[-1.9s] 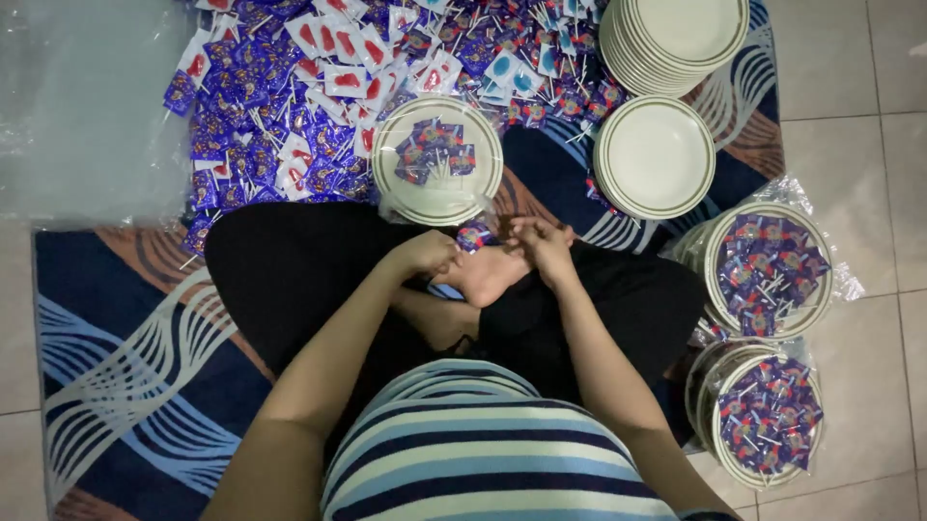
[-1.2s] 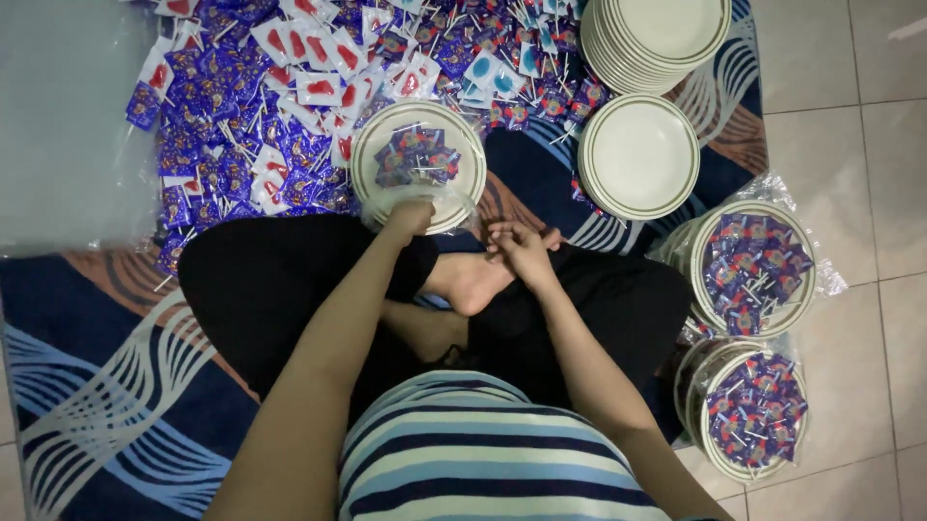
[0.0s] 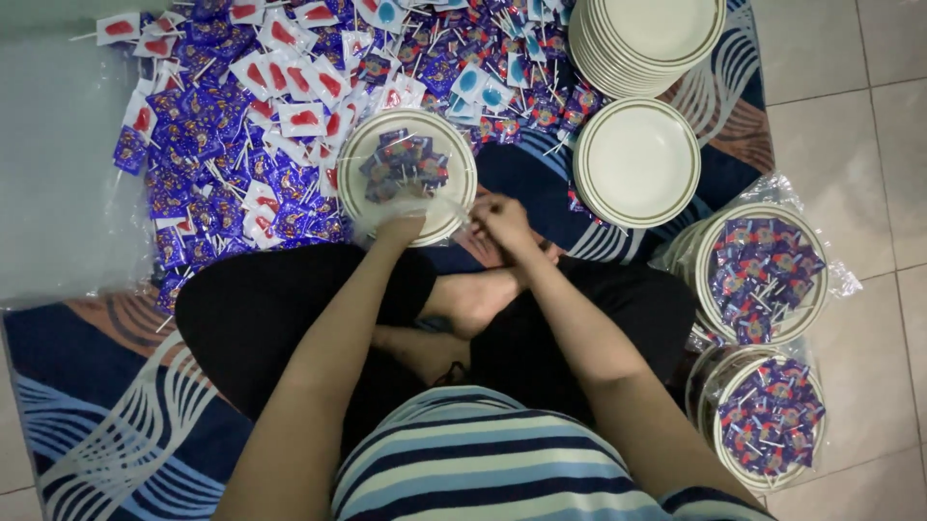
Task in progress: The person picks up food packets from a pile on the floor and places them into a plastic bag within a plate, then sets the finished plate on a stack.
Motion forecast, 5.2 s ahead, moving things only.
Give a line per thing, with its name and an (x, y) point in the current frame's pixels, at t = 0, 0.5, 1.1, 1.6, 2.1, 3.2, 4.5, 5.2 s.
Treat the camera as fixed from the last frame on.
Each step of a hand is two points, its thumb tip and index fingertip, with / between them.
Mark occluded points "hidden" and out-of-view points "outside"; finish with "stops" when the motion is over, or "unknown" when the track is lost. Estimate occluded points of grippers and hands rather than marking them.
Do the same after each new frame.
purple lollipop packet: (507, 132) (509, 138) (523, 200) (496, 217) (454, 243) hidden hidden hidden
blue and white lollipop packet: hidden hidden hidden hidden hidden hidden (514, 141) (482, 185)
left hand: (432, 210)/(429, 210) (443, 220)/(437, 206) (439, 243)/(432, 226) (424, 232)/(423, 232) (434, 250)/(443, 252) (405, 195)/(407, 194) (436, 229)/(442, 231) (453, 252)/(455, 251)
right hand: (475, 211)/(469, 205) (501, 172)/(498, 145) (526, 213)/(535, 211) (504, 223)/(511, 200) (461, 244)/(463, 215) (487, 233)/(486, 218) (519, 170)/(521, 172) (449, 264)/(443, 256)

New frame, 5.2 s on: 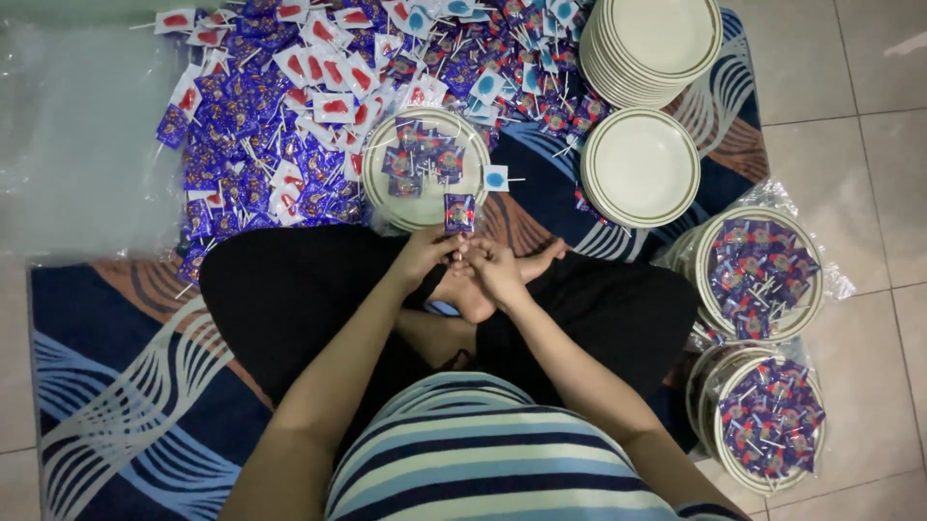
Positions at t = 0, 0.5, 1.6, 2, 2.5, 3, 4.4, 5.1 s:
purple lollipop packet: (459, 213) (444, 239) hidden hidden hidden hidden hidden hidden
blue and white lollipop packet: (497, 178) (497, 178) (499, 202) (504, 210) (526, 182) (472, 239) hidden hidden
left hand: (468, 236)/(470, 238) (431, 254)/(434, 257) (424, 212)/(425, 207) (415, 203)/(411, 191) (427, 203)/(427, 190) (468, 235)/(470, 222) (423, 224)/(425, 216) (446, 205)/(441, 206)
right hand: (463, 249)/(457, 243) (507, 220)/(504, 218) (506, 208)/(512, 188) (511, 206)/(516, 195) (521, 197)/(528, 201) (474, 228)/(483, 226) (492, 230)/(493, 227) (491, 231)/(492, 228)

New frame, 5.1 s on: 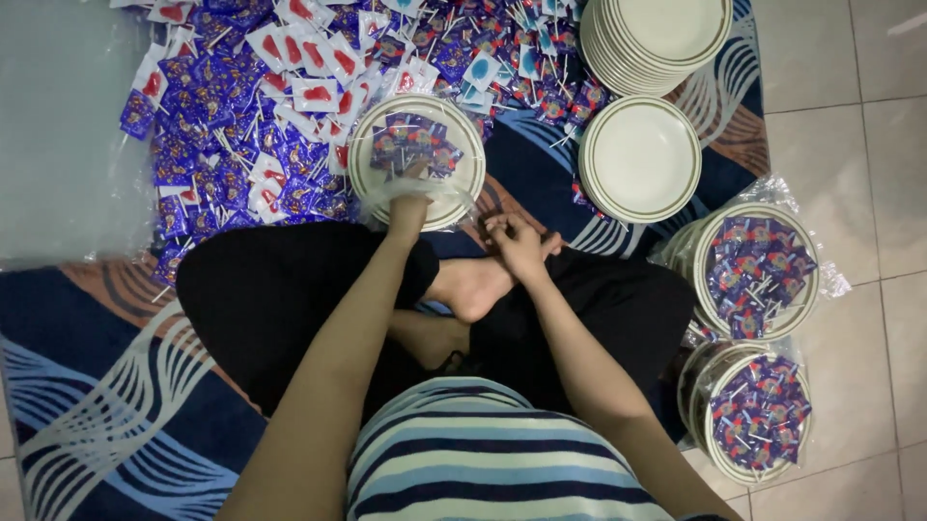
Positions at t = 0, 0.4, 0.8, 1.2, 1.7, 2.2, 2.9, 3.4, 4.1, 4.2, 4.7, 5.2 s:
blue and purple lollipop packet: hidden hidden hidden hidden (523, 122) (566, 138) (418, 224) (411, 226) (414, 202) (414, 204) hidden hidden
blue and white lollipop packet: hidden hidden hidden hidden hidden (503, 256) (503, 256) (503, 256) (503, 253) (502, 252) (499, 202) (425, 218)
left hand: (437, 195)/(431, 196) (438, 209)/(439, 178) (443, 229)/(435, 232) (422, 225)/(436, 211) (428, 232)/(436, 218) (417, 237)/(425, 224) (416, 234)/(416, 219) (408, 221)/(399, 206) (411, 207)/(408, 194) (414, 210)/(413, 203) (417, 226)/(420, 210) (410, 227)/(414, 206)
right hand: (484, 226)/(485, 222) (499, 139)/(493, 131) (470, 107)/(472, 102) (511, 128)/(512, 124) (521, 125)/(517, 119) (540, 173)/(539, 166) (452, 254)/(445, 243) (485, 227)/(480, 217) (520, 234)/(505, 219) (514, 233)/(504, 221) (527, 210)/(523, 205) (446, 239)/(450, 236)

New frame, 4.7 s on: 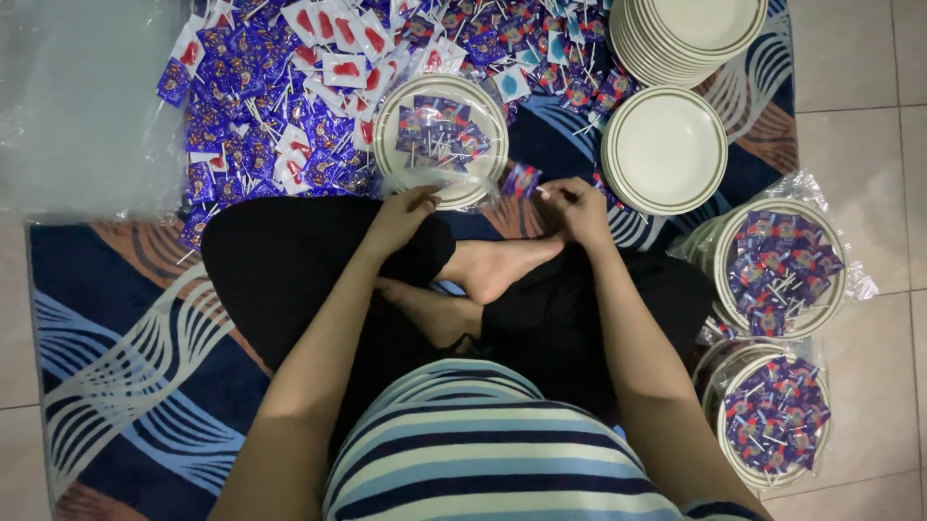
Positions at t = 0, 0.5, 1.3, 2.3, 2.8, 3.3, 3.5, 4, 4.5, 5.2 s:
blue and white lollipop packet: (519, 181) (444, 193) (438, 185) (443, 178) (443, 178) (443, 178) (443, 178) hidden hidden hidden
purple lollipop packet: hidden hidden hidden (519, 80) (558, 171) (497, 194) (476, 196) (447, 182) (430, 173) hidden
left hand: (435, 201)/(439, 187) (429, 200)/(434, 181) (403, 190)/(397, 170) (403, 174)/(399, 165) (405, 179)/(401, 167) (402, 183)/(399, 169) (402, 181)/(400, 168) (401, 180)/(401, 170) (399, 173)/(396, 165) (402, 171)/(401, 164)
right hand: (546, 193)/(543, 187) (463, 218)/(467, 216) (447, 186)/(448, 189) (521, 116)/(513, 84) (544, 171)/(552, 170) (532, 189)/(525, 188) (508, 207)/(501, 196) (464, 198)/(454, 188) (444, 191)/(439, 182) (446, 196)/(446, 176)

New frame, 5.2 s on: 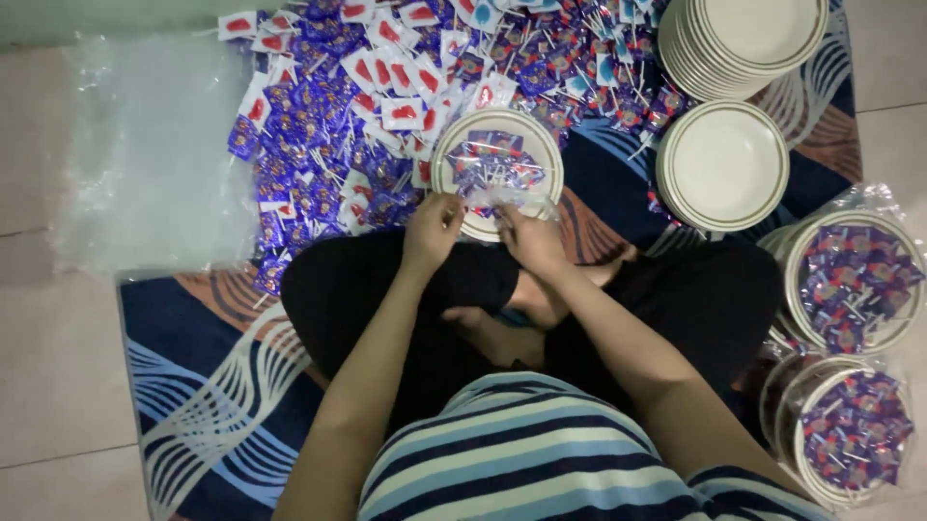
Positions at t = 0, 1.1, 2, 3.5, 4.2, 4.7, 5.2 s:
purple lollipop packet: hidden (610, 105) (527, 218) hidden hidden hidden hidden
purple lollipop packet: hidden hidden hidden (597, 98) (600, 186) (583, 171) (515, 235)
right hand: (504, 230)/(502, 210) (604, 125)/(601, 107) (553, 244)/(548, 237) (593, 135)/(599, 86) (628, 190)/(627, 162) (576, 194)/(579, 198) (531, 261)/(529, 264)

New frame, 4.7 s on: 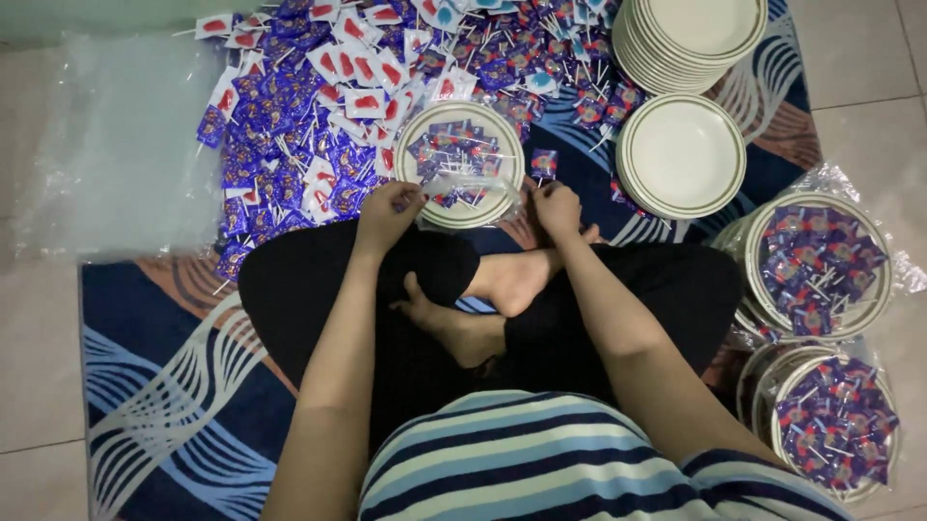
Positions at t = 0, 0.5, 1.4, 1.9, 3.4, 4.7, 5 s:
purple lollipop packet: (543, 164) (471, 219) hidden hidden hidden hidden hidden
purple lollipop packet: (588, 111) (588, 111) (588, 111) (563, 127) (468, 195) hidden hidden
purple lollipop packet: hidden hidden hidden hidden hidden (510, 102) (526, 136)
right hand: (537, 186)/(542, 192) (488, 245)/(486, 249) (551, 167)/(552, 162) (551, 156)/(551, 128) (469, 223)/(469, 220) (502, 121)/(500, 91) (542, 145)/(533, 123)

